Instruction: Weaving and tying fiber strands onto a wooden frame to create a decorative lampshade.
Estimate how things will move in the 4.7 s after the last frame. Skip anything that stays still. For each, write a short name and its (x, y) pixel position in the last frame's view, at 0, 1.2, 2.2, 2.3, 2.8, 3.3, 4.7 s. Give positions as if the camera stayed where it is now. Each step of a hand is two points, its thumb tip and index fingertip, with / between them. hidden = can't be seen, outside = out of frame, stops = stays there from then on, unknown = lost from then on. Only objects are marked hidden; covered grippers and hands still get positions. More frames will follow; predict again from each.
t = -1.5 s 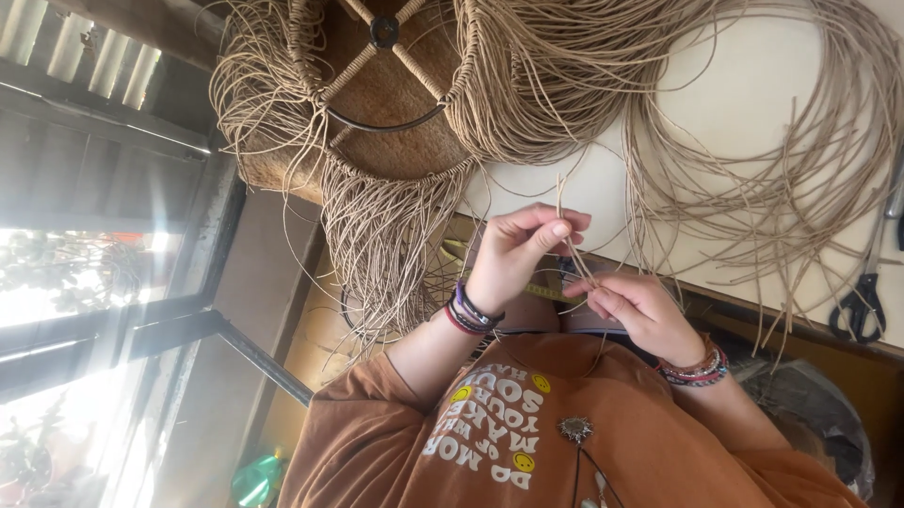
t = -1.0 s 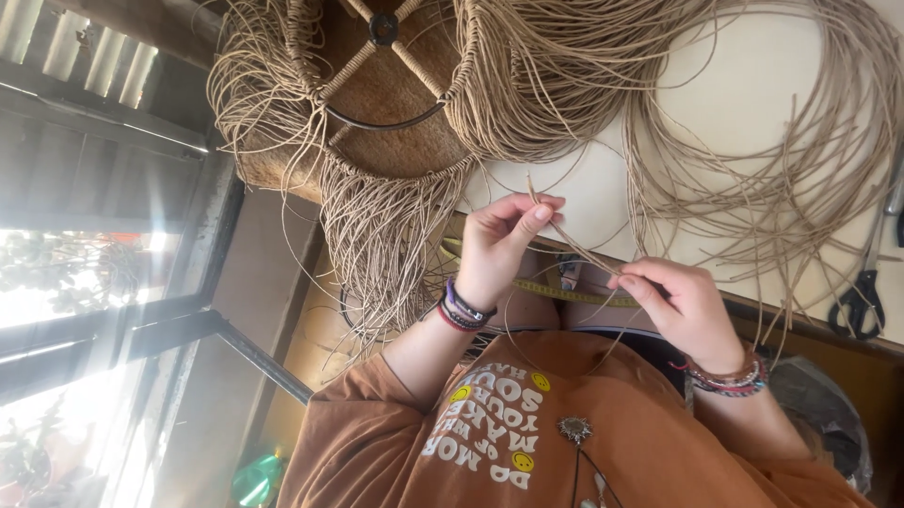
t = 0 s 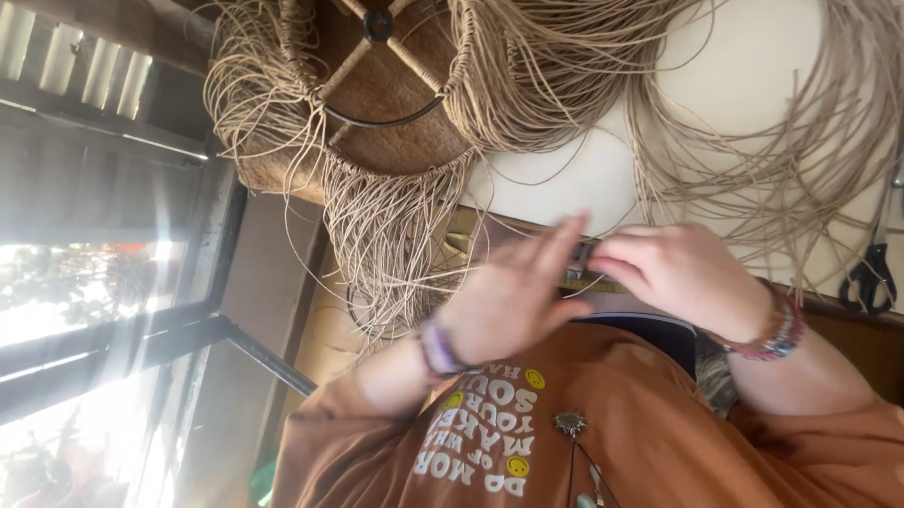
tan fiber strand: (582, 286) (491, 240) (415, 131) (412, 121) (425, 130) (413, 120) (421, 124)
left hand: (581, 303)/(572, 220) (401, 266)/(403, 272) (389, 138)/(389, 113) (383, 135)/(389, 126) (430, 151)/(441, 140) (406, 71)/(410, 79) (416, 161)/(422, 131)
right hand: (603, 266)/(603, 262) (578, 234)/(569, 237) (410, 105)/(418, 117) (416, 110)/(407, 84) (460, 166)/(457, 159) (436, 147)/(438, 145) (447, 150)/(440, 161)

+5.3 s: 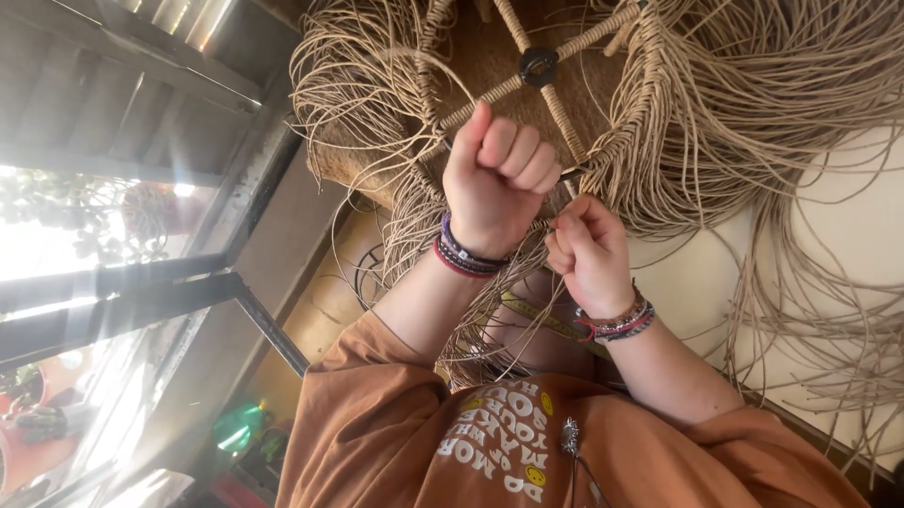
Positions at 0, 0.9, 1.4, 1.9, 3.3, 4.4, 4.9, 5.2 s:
tan fiber strand: (561, 200) (527, 231) (535, 240) (531, 204) (452, 163) hidden hidden hidden
tan fiber strand: hidden hidden hidden hidden hidden outside outside (796, 356)
left hand: (479, 108)/(485, 172) (468, 261)/(496, 261) (523, 179)/(551, 163) (520, 187)/(556, 190) (549, 265)/(551, 253) (707, 257)/(727, 226) (694, 309)/(713, 338) (704, 434)/(707, 433)
right hand: (564, 213)/(558, 226) (537, 232)/(513, 237) (544, 240)/(542, 263) (557, 169)/(547, 174) (663, 293)/(670, 262) outside outside/(894, 418) (820, 396)/(792, 409)

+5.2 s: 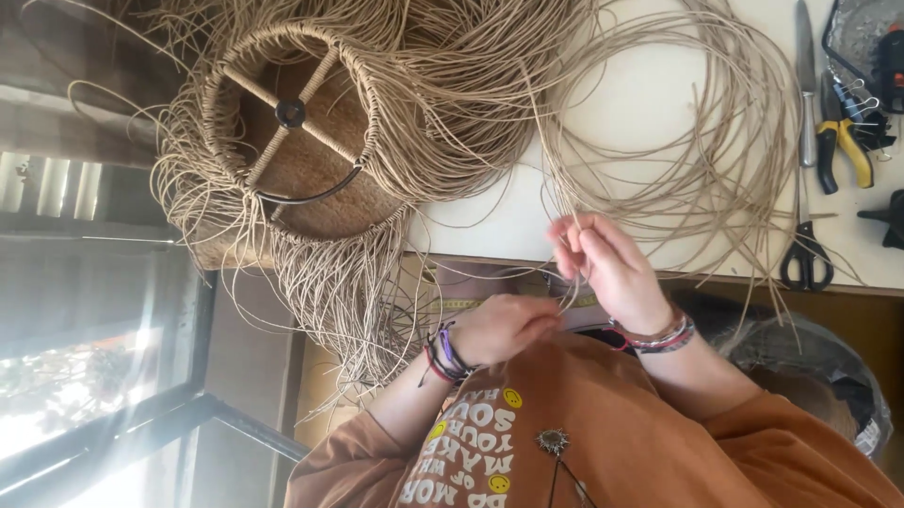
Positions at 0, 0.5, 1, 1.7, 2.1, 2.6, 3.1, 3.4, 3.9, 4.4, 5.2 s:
tan fiber strand: (572, 219) (533, 296) (518, 286) (515, 276) (512, 282) (510, 251) (458, 295) (532, 275) (534, 281) (481, 262) (381, 264)
left hand: (556, 317)/(566, 316) (469, 206)/(496, 218) (490, 242)/(518, 236) (473, 237)/(505, 218) (480, 235)/(514, 239) (411, 190)/(443, 190) (588, 309)/(573, 240) (419, 296)/(442, 289) (537, 288)/(525, 247) (415, 290)/(422, 296) (294, 316)/(259, 285)
right hand: (586, 237)/(579, 258) (600, 264)/(600, 287) (543, 295)/(542, 314) (556, 297)/(548, 319) (543, 304)/(529, 309) (563, 276)/(553, 298) (578, 292)/(586, 306) (629, 275)/(624, 270) (553, 274)/(534, 274) (535, 250)/(532, 255) (395, 229)/(383, 237)

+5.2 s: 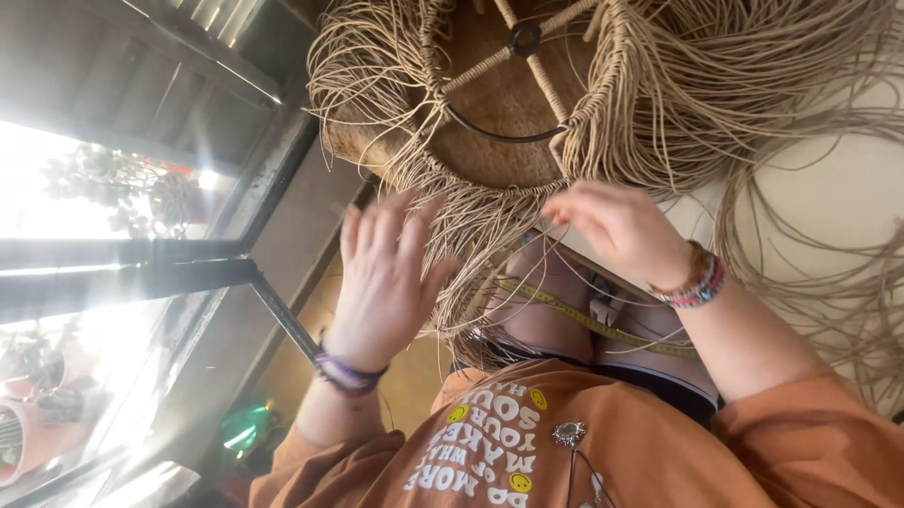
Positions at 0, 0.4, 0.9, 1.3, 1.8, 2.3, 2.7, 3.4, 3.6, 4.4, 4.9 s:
tan fiber strand: (534, 237) (529, 150) (535, 163) (552, 155) (538, 157) (556, 152) (546, 154) (545, 155) (541, 150) (544, 150) (534, 165)
left hand: (454, 254)/(434, 208) (505, 154)/(503, 117) (538, 218)/(544, 214) (555, 123)/(558, 115) (548, 237)/(575, 221) (555, 146)/(564, 103) (505, 190)/(510, 189) (481, 214)/(419, 127) (539, 200)/(542, 156) (468, 36)/(475, 94) (534, 227)/(541, 245)
right hand: (568, 211)/(549, 212) (526, 122)/(528, 125) (551, 187)/(530, 171) (556, 165)/(556, 156) (550, 165)/(539, 163) (557, 170)/(549, 179) (559, 172)/(546, 177) (555, 173)/(543, 171) (556, 172)/(543, 172) (558, 181)/(556, 181) (553, 186)/(535, 178)

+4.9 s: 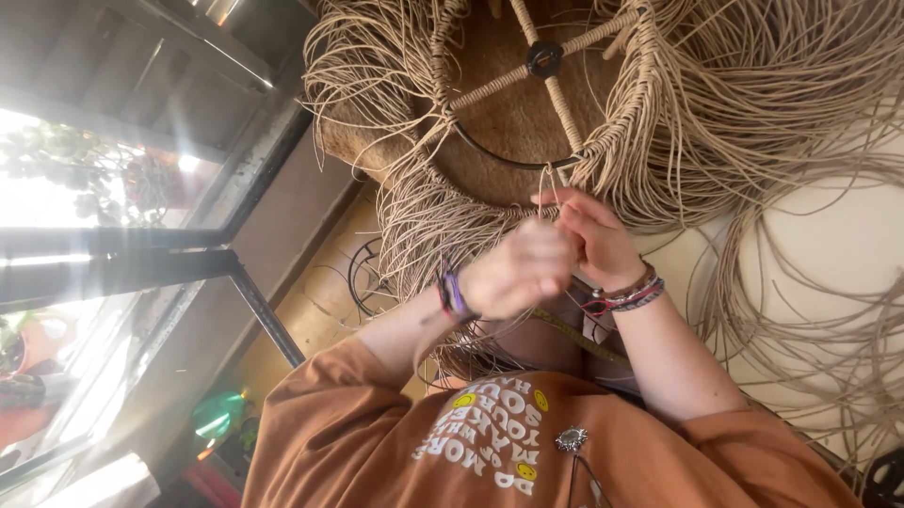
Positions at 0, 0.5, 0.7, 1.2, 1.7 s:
tan fiber strand: (548, 190) (552, 182) (550, 174) (551, 172) (452, 119)
left hand: (548, 265)/(552, 281) (538, 169)/(561, 145) (540, 172)/(563, 170) (553, 171)/(551, 158) (457, 132)/(445, 147)
right hand: (564, 209)/(545, 200) (545, 223)/(547, 247) (573, 216)/(575, 210) (558, 175)/(554, 146) (558, 171)/(559, 150)

